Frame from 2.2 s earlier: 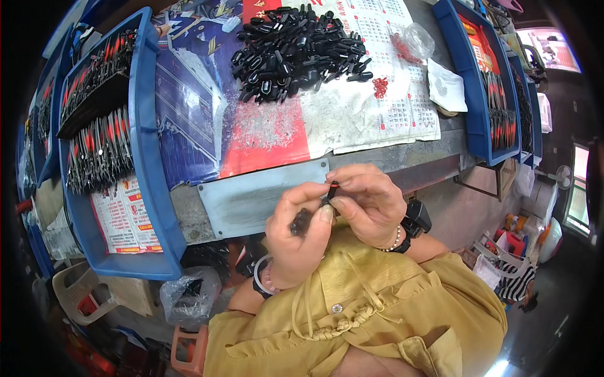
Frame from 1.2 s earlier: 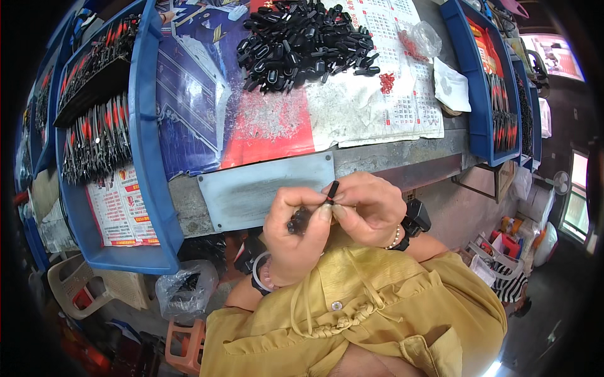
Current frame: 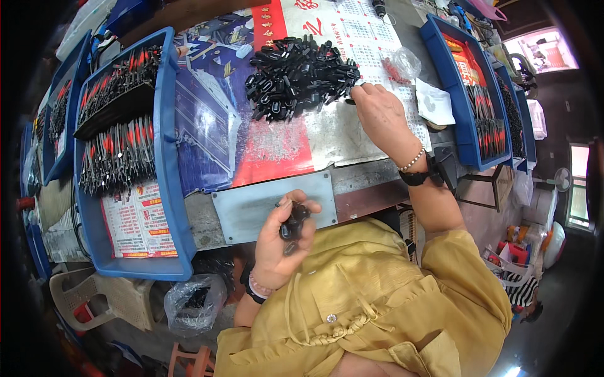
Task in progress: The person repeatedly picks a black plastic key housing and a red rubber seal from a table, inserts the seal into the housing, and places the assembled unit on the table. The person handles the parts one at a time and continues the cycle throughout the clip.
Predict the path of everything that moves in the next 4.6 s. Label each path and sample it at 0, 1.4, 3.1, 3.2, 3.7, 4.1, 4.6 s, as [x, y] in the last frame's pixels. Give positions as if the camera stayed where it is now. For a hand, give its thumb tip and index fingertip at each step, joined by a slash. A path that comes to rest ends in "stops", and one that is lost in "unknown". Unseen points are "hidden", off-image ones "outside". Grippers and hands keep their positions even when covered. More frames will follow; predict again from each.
bunch of black plastic key housings: [293, 226] [321, 215] [319, 224] [317, 224] [309, 225] [304, 229] [263, 277]
black plastic key housing: [352, 101] [346, 194] [347, 200] [345, 197] [338, 197] [333, 201] [256, 249]
left hand: [284, 203]/[299, 194] [339, 202]/[344, 197] [343, 212]/[338, 192] [340, 212]/[335, 192] [333, 210]/[326, 192] [326, 215]/[319, 206] [249, 258]/[258, 243]
right hand: [368, 106]/[362, 102] [380, 120]/[383, 118] [354, 201]/[354, 190] [350, 202]/[353, 194] [351, 199]/[349, 189] [344, 214]/[341, 205] [278, 219]/[275, 221]

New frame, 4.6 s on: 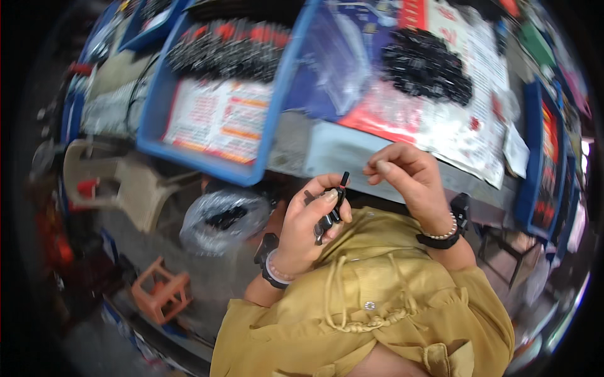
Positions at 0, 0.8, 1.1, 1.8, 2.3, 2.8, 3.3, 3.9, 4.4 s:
bunch of black plastic key housings: [325, 221] [223, 218] [223, 218] hidden hidden hidden hidden hidden hidden
black plastic key housing: hidden hidden hidden hidden [429, 120] [450, 163] [426, 160] [413, 154] [420, 166]
left hand: [326, 194]/[339, 185] [195, 227]/[217, 215] [236, 238]/[250, 244] [445, 126]/[444, 114] [419, 127]/[417, 123] [437, 171]/[438, 143] [432, 163]/[435, 158] [417, 157]/[418, 155] [419, 172]/[418, 164]
right hand: [377, 168]/[371, 169] [247, 238]/[239, 225] [315, 234]/[306, 230] [473, 188]/[466, 184] [465, 183]/[462, 173] [461, 162]/[452, 156] [455, 167]/[445, 163] [472, 143]/[471, 136] [464, 139]/[467, 136]

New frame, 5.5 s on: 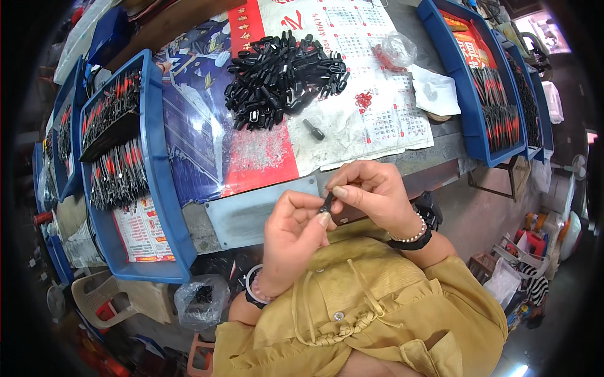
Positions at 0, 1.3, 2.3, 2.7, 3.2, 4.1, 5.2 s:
black plastic key housing: [327, 205] [319, 213] [287, 204] [299, 204] [297, 207] hidden hidden
black plastic key housing: [315, 131] [315, 131] [314, 195] [325, 200] [319, 194] [327, 197] [322, 205]
left hand: [324, 216]/[319, 201] [317, 225]/[305, 208] [298, 191]/[314, 180] [317, 197]/[327, 193] [314, 200]/[320, 189] [319, 207]/[318, 196] [321, 216]/[315, 198]
right hand: [339, 190]/[329, 185] [334, 212]/[330, 206] [321, 195]/[319, 184] [349, 169]/[349, 159] [369, 114]/[373, 114] [333, 171]/[326, 172] [329, 208]/[333, 199]

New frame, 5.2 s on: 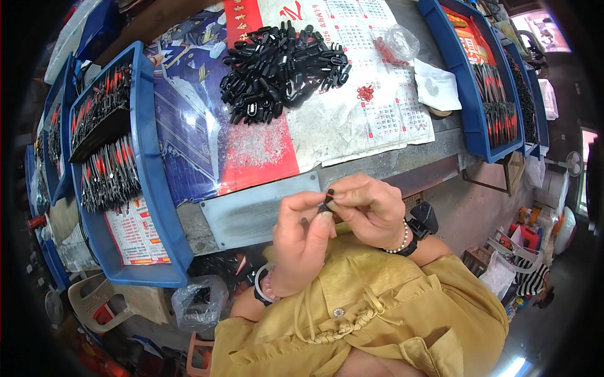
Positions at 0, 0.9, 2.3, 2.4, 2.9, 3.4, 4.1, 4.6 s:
black plastic key housing: hidden hidden [332, 155] [343, 154] [332, 139] [299, 110] stops
black plastic key housing: hidden hidden hidden [330, 196] [310, 198] [305, 201] [315, 202] [327, 201]
left hand: [324, 215]/[318, 196] [317, 211]/[312, 194] [315, 201]/[322, 187] [322, 201]/[328, 185] [311, 202]/[313, 190] [303, 209]/[306, 197] [311, 211]/[315, 199] [324, 212]/[322, 200]
right hand: [333, 206]/[338, 197] [330, 207]/[326, 198] [335, 208]/[329, 197] [337, 203]/[330, 193] [345, 147]/[338, 133] [376, 104]/[373, 95] [362, 134]/[364, 129] [338, 180]/[332, 178]

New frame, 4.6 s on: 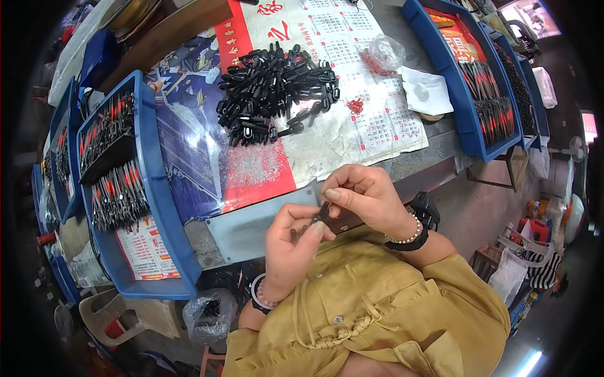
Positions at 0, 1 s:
left hand: [320, 224]/[318, 213] [327, 240]/[316, 219]
right hand: [331, 193]/[326, 192] [331, 224]/[335, 221]

